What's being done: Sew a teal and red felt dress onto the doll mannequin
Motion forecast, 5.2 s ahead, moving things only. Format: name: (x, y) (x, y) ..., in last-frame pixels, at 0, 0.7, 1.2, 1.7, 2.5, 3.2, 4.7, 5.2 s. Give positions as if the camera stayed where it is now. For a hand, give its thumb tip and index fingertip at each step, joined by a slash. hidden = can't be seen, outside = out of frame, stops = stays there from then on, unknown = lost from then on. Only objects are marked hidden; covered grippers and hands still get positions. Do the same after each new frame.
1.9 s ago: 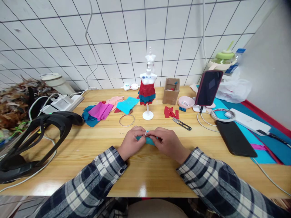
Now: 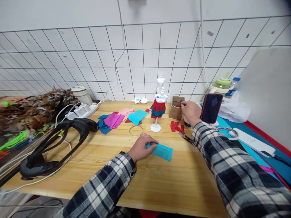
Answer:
teal fabric strip: (160, 151) (160, 152) (161, 151) (158, 149) (151, 146) (159, 148) stops
thin tape ring: (136, 130) (136, 130) (136, 130) (136, 130) (136, 130) (136, 131) (154, 139) (132, 132)
left hand: (156, 145)/(158, 144) (158, 148)/(158, 150) (158, 147)/(158, 149) (173, 152)/(169, 147) (173, 149)/(171, 145) (138, 135)/(136, 136) (155, 142)/(155, 147) (137, 130)/(136, 127)
right hand: (183, 105)/(181, 104) (158, 145)/(155, 144) (163, 141)/(162, 143) (175, 138)/(174, 139) (178, 137)/(177, 139) (174, 136)/(172, 137) (163, 143)/(160, 144) (166, 139)/(165, 140)

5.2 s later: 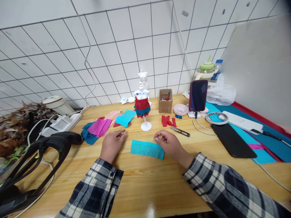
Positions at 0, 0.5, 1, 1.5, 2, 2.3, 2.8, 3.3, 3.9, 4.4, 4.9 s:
left hand: (126, 134)/(125, 131) (150, 146)/(149, 151) (145, 141)/(151, 146) (150, 148)/(153, 148) (148, 146)/(149, 149) (146, 147)/(148, 151) (149, 147)/(151, 153) (151, 150)/(156, 152) (144, 141)/(147, 142) (142, 139)/(145, 142) (147, 145)/(149, 151)
right hand: (156, 138)/(155, 139) (152, 145)/(152, 145) (152, 144)/(150, 142) (153, 145)/(152, 145) (151, 146)/(148, 146) (150, 147)/(147, 147) (151, 148)/(148, 147) (155, 142)/(155, 143) (168, 96)/(168, 96) (165, 106)/(162, 103) (149, 145)/(147, 144)

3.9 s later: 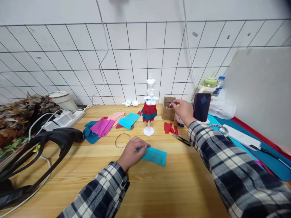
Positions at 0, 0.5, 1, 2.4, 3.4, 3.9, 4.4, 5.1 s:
teal fabric strip: (153, 156) (152, 155) (154, 159) (145, 152) (151, 150) (149, 143) (160, 154) (170, 147)
left hand: (147, 145)/(150, 146) (146, 143)/(149, 146) (151, 149)/(152, 156) (174, 160)/(168, 153) (148, 147)/(147, 143) (155, 156)/(156, 155) (163, 176)/(164, 167) (152, 104)/(151, 97)
right hand: (174, 104)/(173, 104) (170, 113)/(168, 110) (152, 150)/(150, 149) (174, 142)/(172, 144) (166, 152)/(164, 153) (163, 150)/(160, 146) (161, 143)/(159, 139) (168, 138)/(160, 131)

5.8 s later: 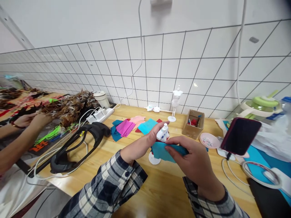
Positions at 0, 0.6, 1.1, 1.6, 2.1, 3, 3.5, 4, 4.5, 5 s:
teal fabric strip: (165, 152) (167, 148) (167, 154) (167, 158) (163, 158) (160, 170) (161, 177) (171, 155) (165, 153) (172, 157)
doll mannequin with red and teal skirt: (159, 144) (160, 145) (156, 155) (154, 161) (156, 166) (157, 176) (159, 182) (158, 161) (157, 155) (161, 157)
left hand: (155, 130)/(169, 122) (165, 143)/(167, 123) (159, 149)/(168, 134) (152, 141)/(163, 139) (146, 143)/(160, 140) (153, 152)/(163, 155) (168, 157)/(169, 158) (158, 141)/(165, 138) (162, 139)/(166, 131) (158, 133)/(170, 130)
right hand: (167, 147)/(166, 144) (169, 143)/(168, 141) (170, 148)/(170, 146) (170, 150)/(169, 147) (171, 146)/(170, 146) (171, 158)/(168, 153) (172, 175)/(161, 155) (184, 149)/(180, 142) (178, 149)/(176, 133) (171, 149)/(171, 151)

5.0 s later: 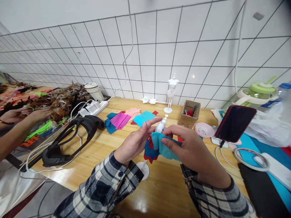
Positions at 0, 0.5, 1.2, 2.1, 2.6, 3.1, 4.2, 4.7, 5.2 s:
teal fabric strip: (163, 147) (164, 149) (160, 143) (155, 147) (153, 156) (152, 162) (149, 142) (141, 149) (146, 155)
doll mannequin with red and teal skirt: (153, 147) (153, 148) (148, 150) (151, 156) (151, 162) (153, 166) (145, 147) (143, 151) (145, 154)
left hand: (148, 123)/(162, 120) (160, 137)/(164, 120) (143, 129)/(155, 122) (142, 134)/(157, 133) (153, 137)/(163, 141) (165, 143)/(167, 141) (144, 145)/(143, 120) (144, 159)/(144, 137) (148, 175)/(152, 123)
right hand: (162, 139)/(162, 141) (162, 141)/(162, 143) (168, 136)/(170, 143) (165, 136)/(164, 135) (163, 148)/(159, 139) (161, 164)/(159, 145) (156, 141)/(159, 137) (149, 149)/(153, 144) (151, 152)/(152, 150)

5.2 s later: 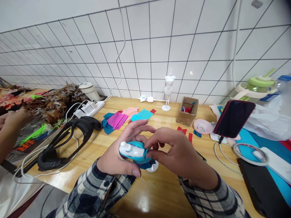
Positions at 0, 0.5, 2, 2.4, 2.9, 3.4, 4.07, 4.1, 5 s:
teal fabric strip: (140, 157) (151, 163) (154, 145) (155, 139) (124, 145) (138, 147) (141, 150) (141, 150) (133, 120)
doll mannequin with red and teal skirt: (140, 156) (148, 161) (150, 151) (156, 143) (134, 145) (146, 144) (149, 147) (149, 147) (143, 116)
left hand: (141, 179)/(147, 122) (150, 173)/(163, 114) (156, 148)/(161, 118) (150, 148)/(148, 121) (119, 151)/(113, 134) (135, 153)/(132, 143) (137, 154)/(136, 145) (137, 154)/(136, 145) (129, 124)/(128, 120)
right hand: (147, 152)/(147, 151) (155, 163)/(142, 137) (155, 145)/(157, 127) (159, 154)/(166, 112) (161, 158)/(157, 149) (142, 161)/(141, 153) (145, 157)/(141, 159) (145, 158)/(141, 160) (185, 156)/(184, 153)

